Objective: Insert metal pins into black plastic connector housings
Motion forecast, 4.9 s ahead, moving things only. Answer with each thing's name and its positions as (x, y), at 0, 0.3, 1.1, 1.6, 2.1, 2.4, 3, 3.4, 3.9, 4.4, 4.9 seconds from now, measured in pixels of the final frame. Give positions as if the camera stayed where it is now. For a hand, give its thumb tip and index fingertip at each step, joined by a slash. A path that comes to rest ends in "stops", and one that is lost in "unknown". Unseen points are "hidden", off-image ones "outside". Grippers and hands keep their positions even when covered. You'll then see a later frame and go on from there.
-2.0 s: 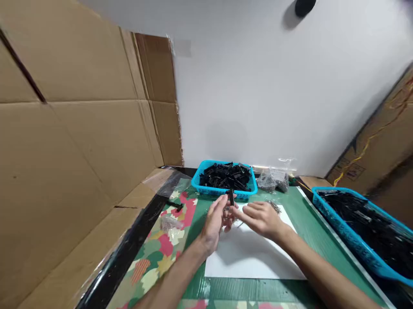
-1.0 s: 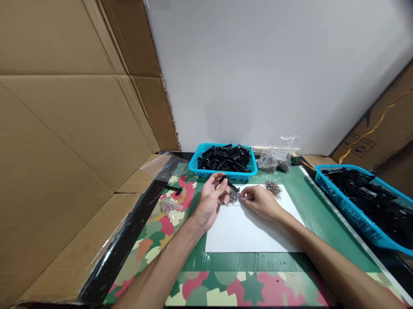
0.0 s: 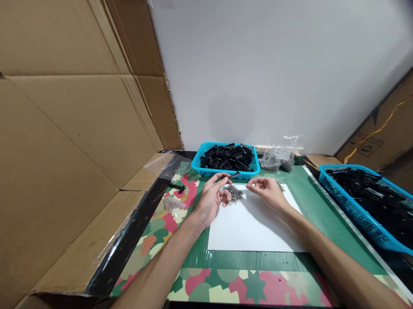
black plastic connector housing: (232, 177) (237, 178) (239, 180) (243, 177) (248, 178) (249, 180) (249, 179) (250, 183) (246, 183) (251, 188) (249, 194)
left hand: (231, 177)/(229, 177) (237, 181)/(239, 185) (245, 188)/(246, 190) (245, 186)/(240, 175) (246, 188)/(245, 177) (246, 188)/(246, 178) (246, 188)/(245, 178) (245, 190)/(247, 181) (241, 182)/(244, 185) (246, 188)/(245, 185) (245, 198)/(245, 193)
right hand: (246, 185)/(248, 189) (249, 182)/(250, 186) (247, 189)/(246, 193) (255, 191)/(252, 195) (254, 190)/(251, 197) (257, 190)/(251, 197) (257, 191)/(253, 200) (251, 193)/(249, 201) (250, 190)/(247, 188) (253, 188)/(251, 190) (254, 186)/(250, 192)

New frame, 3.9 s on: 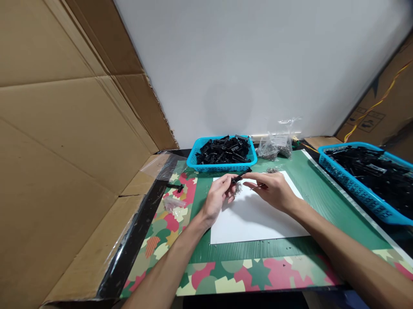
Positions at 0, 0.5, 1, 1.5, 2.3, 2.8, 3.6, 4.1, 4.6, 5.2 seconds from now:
black plastic connector housing: (241, 176) (247, 179) (246, 186) (249, 192) (246, 195) stops
left hand: (235, 176)/(240, 178) (241, 181)/(241, 177) (243, 190)/(242, 186) (246, 197)/(248, 190) (246, 199)/(249, 196) (246, 200)/(250, 193) (246, 199)/(248, 197) stops
right hand: (246, 182)/(243, 180) (249, 180)/(248, 182) (250, 178)/(248, 184) (251, 170)/(255, 181) (242, 181)/(252, 188) (244, 178)/(253, 187) (246, 186)/(251, 191) (246, 182)/(252, 188) (246, 185)/(252, 192) (246, 185)/(252, 192)

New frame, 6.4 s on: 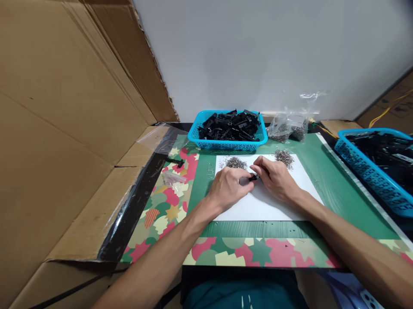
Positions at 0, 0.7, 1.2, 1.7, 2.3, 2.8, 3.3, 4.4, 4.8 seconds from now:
black plastic connector housing: (252, 179) (251, 175) (251, 177) (254, 177) (254, 178) (254, 179) (257, 175) (256, 171) (257, 172)
right hand: (253, 166)/(256, 173) (254, 163)/(257, 171) (253, 164)/(256, 171) (254, 157)/(260, 167) (253, 159)/(260, 169) (252, 160)/(259, 169) (264, 150)/(272, 169) (264, 177)/(269, 189) (266, 179)/(271, 190)

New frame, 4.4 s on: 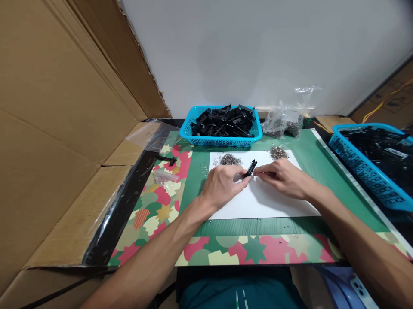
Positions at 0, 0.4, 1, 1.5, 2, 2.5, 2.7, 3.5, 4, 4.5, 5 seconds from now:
black plastic connector housing: (250, 168) (251, 169) (251, 169) (255, 172) (252, 176) (251, 178) (252, 177) (251, 177) (256, 173) (241, 153) (245, 153)
thin metal pin-pushing rod: hidden hidden hidden hidden (256, 152) (255, 156) (255, 156) (257, 158) (267, 158) hidden hidden
left hand: (247, 178)/(246, 176) (247, 178)/(246, 176) (248, 178)/(247, 179) (247, 180)/(250, 176) (249, 180)/(252, 176) (250, 181)/(251, 176) (249, 181)/(252, 177) (249, 181)/(251, 181) (250, 181)/(253, 176) (239, 159)/(236, 157) (242, 166)/(241, 161)
right hand: (258, 175)/(263, 187) (260, 177)/(265, 188) (261, 178)/(264, 186) (259, 156)/(254, 161) (248, 156)/(253, 163) (245, 159)/(252, 164) (245, 160)/(252, 165) (247, 162)/(254, 169) (263, 147)/(266, 154) (255, 171)/(258, 174) (253, 174)/(252, 174)

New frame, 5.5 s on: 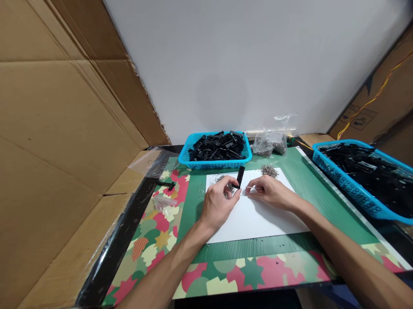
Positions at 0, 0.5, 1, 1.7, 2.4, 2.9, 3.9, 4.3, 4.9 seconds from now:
black plastic connector housing: (240, 177) (241, 177) (238, 176) (239, 179) (241, 179) (245, 185) (251, 200) stops
left hand: (238, 192)/(238, 188) (241, 191)/(240, 187) (235, 190)/(237, 187) (235, 190)/(237, 189) (240, 193)/(239, 191) (245, 189)/(241, 186) (248, 205)/(249, 205) (249, 204)/(249, 206) (248, 204)/(250, 209)
right hand: (251, 194)/(248, 198) (250, 181)/(250, 183) (247, 186)/(243, 188) (245, 189)/(241, 190) (244, 192)/(242, 191) (249, 185)/(248, 187) (241, 179)/(254, 196) (241, 180)/(257, 197) (243, 184)/(262, 200)

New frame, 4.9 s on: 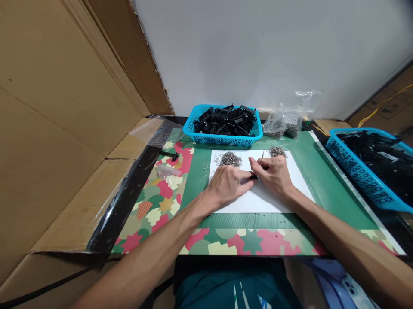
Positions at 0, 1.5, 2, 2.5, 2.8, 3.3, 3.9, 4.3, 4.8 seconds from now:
black plastic connector housing: (252, 178) (233, 145) (228, 146) (233, 154) (241, 157) (247, 159) (247, 156) (250, 165) (251, 168)
left hand: (250, 181)/(251, 185) (239, 153)/(235, 154) (234, 157)/(231, 157) (234, 166)/(238, 166) (245, 163)/(245, 168) (252, 167)/(249, 172) (248, 164)/(249, 160) (246, 166)/(252, 167) (251, 173)/(257, 171)
right hand: (249, 159)/(266, 177) (267, 146)/(264, 145) (258, 150)/(257, 149) (258, 142)/(259, 146) (255, 162)/(255, 165) (250, 164)/(251, 170) (253, 159)/(254, 165) (257, 164)/(260, 168) (258, 166)/(259, 170)

